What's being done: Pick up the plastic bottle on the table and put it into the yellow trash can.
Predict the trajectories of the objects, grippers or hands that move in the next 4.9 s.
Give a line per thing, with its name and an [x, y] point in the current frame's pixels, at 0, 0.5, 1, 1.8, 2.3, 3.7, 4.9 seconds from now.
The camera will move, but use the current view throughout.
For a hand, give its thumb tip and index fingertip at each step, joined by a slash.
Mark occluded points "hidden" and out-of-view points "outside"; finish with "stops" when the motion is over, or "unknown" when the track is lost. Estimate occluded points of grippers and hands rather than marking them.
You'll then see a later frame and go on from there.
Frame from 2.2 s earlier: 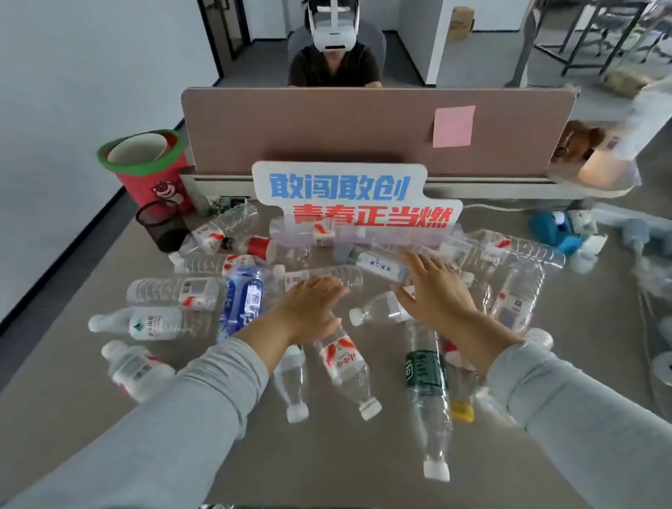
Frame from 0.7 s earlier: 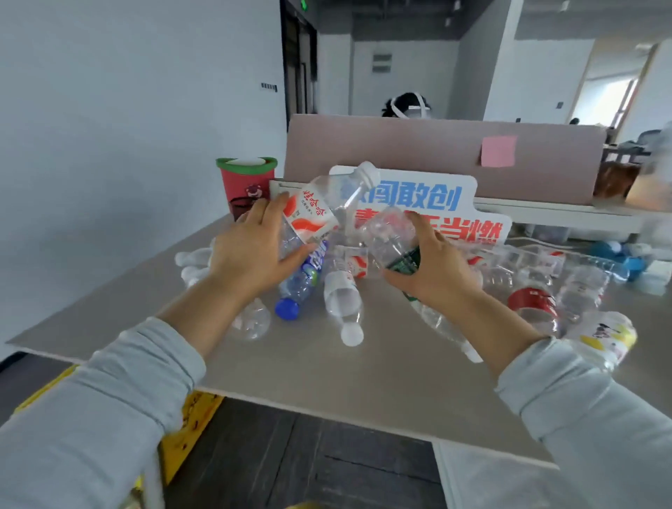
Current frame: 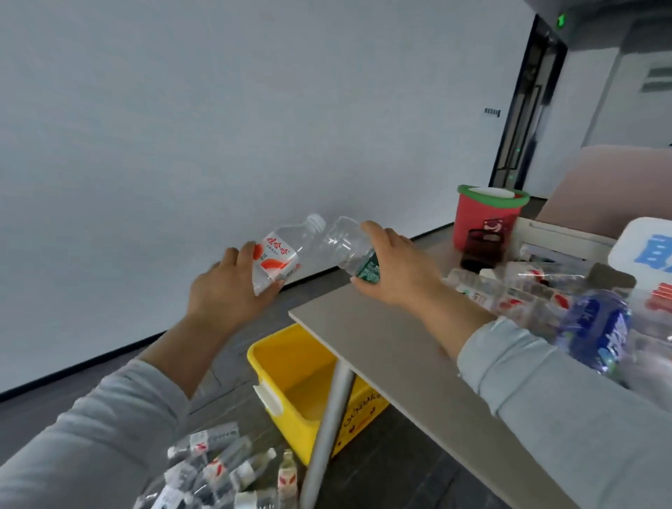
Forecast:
clear bottle with red-and-white label and white cap: [277, 255] [254, 257] [272, 260] hidden hidden hidden hidden
clear bottle with dark green label: [362, 257] [309, 244] hidden hidden hidden hidden hidden
ribbed clear bottle with red-and-white label: [451, 333] [451, 333] [451, 333] [451, 333] [451, 333] [483, 289] [280, 238]
blue bottle with blue cap: [595, 331] [595, 331] [595, 331] [595, 331] [595, 331] [581, 349] [334, 226]
left hand: [282, 275]/[254, 240] [259, 270]/[234, 249] [275, 270]/[251, 253] [310, 271]/[300, 265] [353, 256]/[345, 253] [488, 315]/[475, 255] [287, 250]/[259, 232]
right hand: [351, 274]/[363, 220] [303, 263]/[306, 223] [325, 270]/[330, 251] [335, 264]/[343, 259] [396, 251]/[399, 248] [556, 324]/[615, 294] [332, 252]/[343, 210]

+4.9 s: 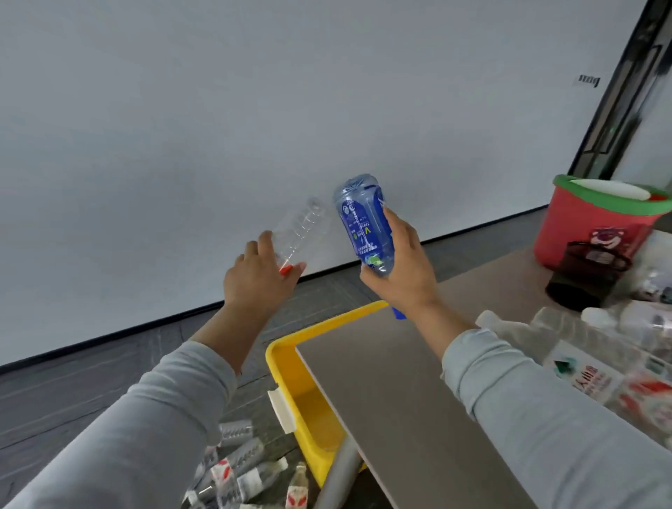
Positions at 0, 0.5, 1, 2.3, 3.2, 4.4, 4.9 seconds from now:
ribbed clear bottle with red-and-white label: [294, 241] [287, 248] [329, 319] hidden hidden hidden hidden
blue bottle with blue cap: [369, 231] [351, 297] hidden hidden hidden hidden hidden
clear bottle with white label and green mountain logo: [575, 367] [575, 367] [575, 367] [575, 375] outside [428, 250] [306, 254]
clear bottle with white label and green mountain logo: hidden hidden hidden outside outside [557, 296] [377, 230]
left hand: [301, 259]/[268, 231] [290, 264]/[262, 239] [330, 280]/[312, 250] [580, 380]/[599, 331] outside [444, 270]/[420, 227] [315, 260]/[294, 233]
right hand: [362, 268]/[384, 208] [350, 270]/[367, 237] [369, 267]/[377, 248] outside outside [557, 339]/[600, 299] [373, 255]/[401, 231]

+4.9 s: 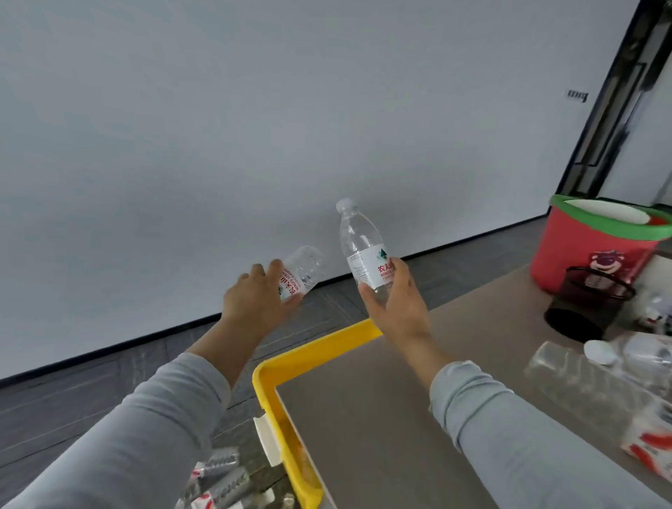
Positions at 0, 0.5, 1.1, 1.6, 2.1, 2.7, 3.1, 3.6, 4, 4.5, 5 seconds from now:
clear bottle with white label and green mountain logo: [291, 279] [295, 295] hidden hidden hidden hidden hidden hidden hidden hidden hidden
capless clear bottle with red-and-white label: [609, 409] [609, 409] [609, 409] [609, 409] [609, 409] [632, 384] [647, 345] [550, 295] [370, 258] [276, 271] [313, 296]
ribbed clear bottle with red-and-white label: hidden hidden hidden hidden hidden outside outside outside [471, 279] [347, 257] hidden
left hand: [300, 287]/[278, 258] [302, 302]/[285, 272] [332, 298]/[320, 285] [372, 292]/[363, 284] [614, 420]/[627, 348] [655, 434]/[647, 350] outside/[647, 309] [568, 334]/[534, 274] [377, 284]/[347, 245] [279, 286]/[255, 260] [315, 305]/[297, 266]
right hand: [361, 283]/[391, 256] [359, 291]/[370, 281] [364, 291]/[374, 286] [424, 305]/[431, 295] outside outside outside [664, 386]/outside [472, 313]/[497, 271] [352, 283]/[367, 251] [356, 284]/[366, 264]

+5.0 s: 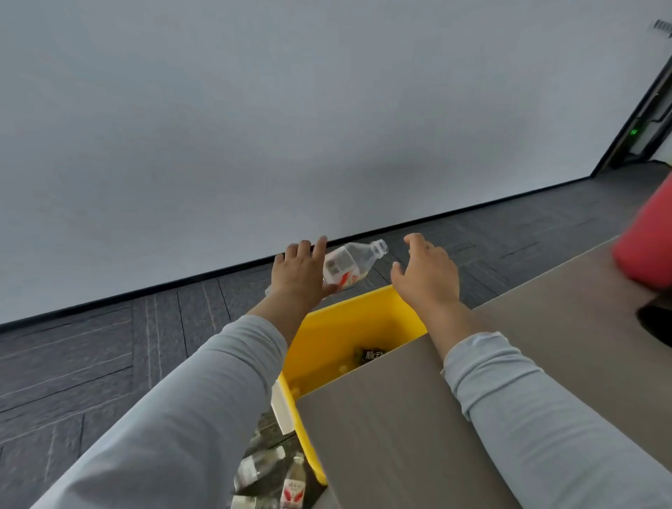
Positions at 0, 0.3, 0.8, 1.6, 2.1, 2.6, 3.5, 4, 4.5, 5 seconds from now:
clear bottle with red-and-white label and white cap: hidden hidden hidden hidden hidden hidden outside [467, 332] [290, 276] [312, 280]
clear bottle with white label and green mountain logo: hidden hidden hidden hidden hidden hidden hidden outside [432, 243] hidden
left hand: [341, 281]/[321, 231] [354, 272]/[339, 247] [456, 278]/[436, 262] outside unknown
right hand: [395, 259]/[409, 234] [406, 264]/[417, 238] [540, 306]/[545, 287] unknown

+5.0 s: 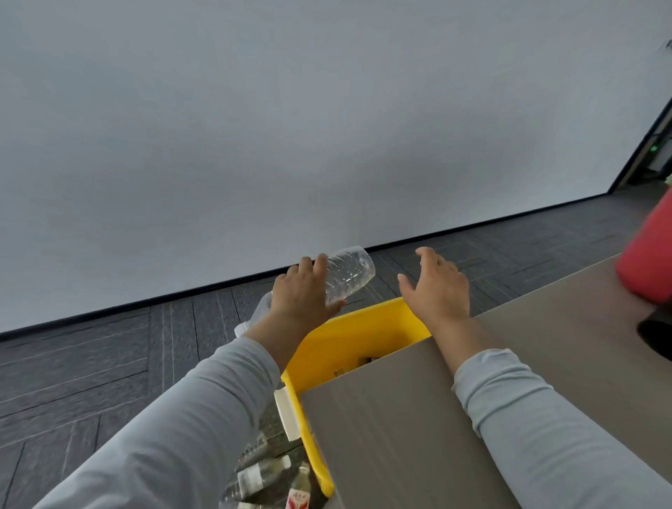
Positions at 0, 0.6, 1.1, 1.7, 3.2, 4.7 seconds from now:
left hand: [347, 293]/[323, 249] [395, 283]/[382, 266] [653, 393]/[624, 350] unknown
right hand: [402, 271]/[421, 248] [453, 294]/[467, 273] outside unknown

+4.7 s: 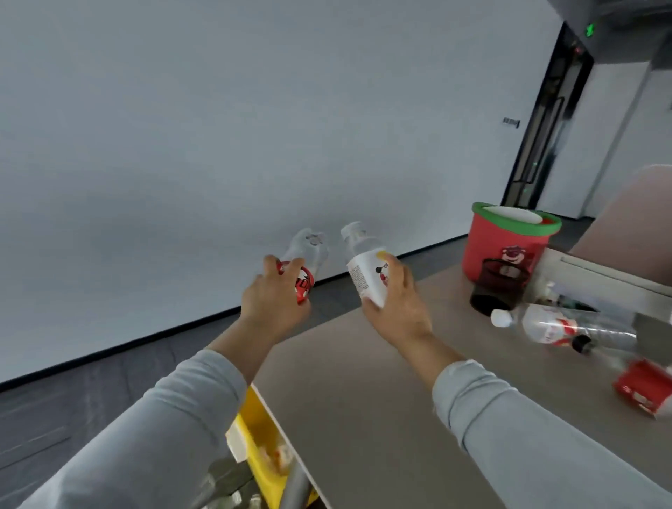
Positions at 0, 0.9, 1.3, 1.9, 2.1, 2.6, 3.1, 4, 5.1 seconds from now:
cola bottle with red label and yellow cap: [300, 269] [287, 309] hidden hidden hidden hidden hidden hidden hidden
clear bottle with pale blue label and grey cap: outside outside outside outside outside outside outside outside [251, 274]
left hand: [306, 298]/[299, 259] [293, 301]/[286, 274] [326, 284]/[320, 277] [622, 381]/[608, 350] outside outside outside outside [250, 289]/[234, 259]
right hand: [366, 300]/[384, 255] [320, 284]/[330, 263] [368, 294]/[374, 273] outside outside unknown

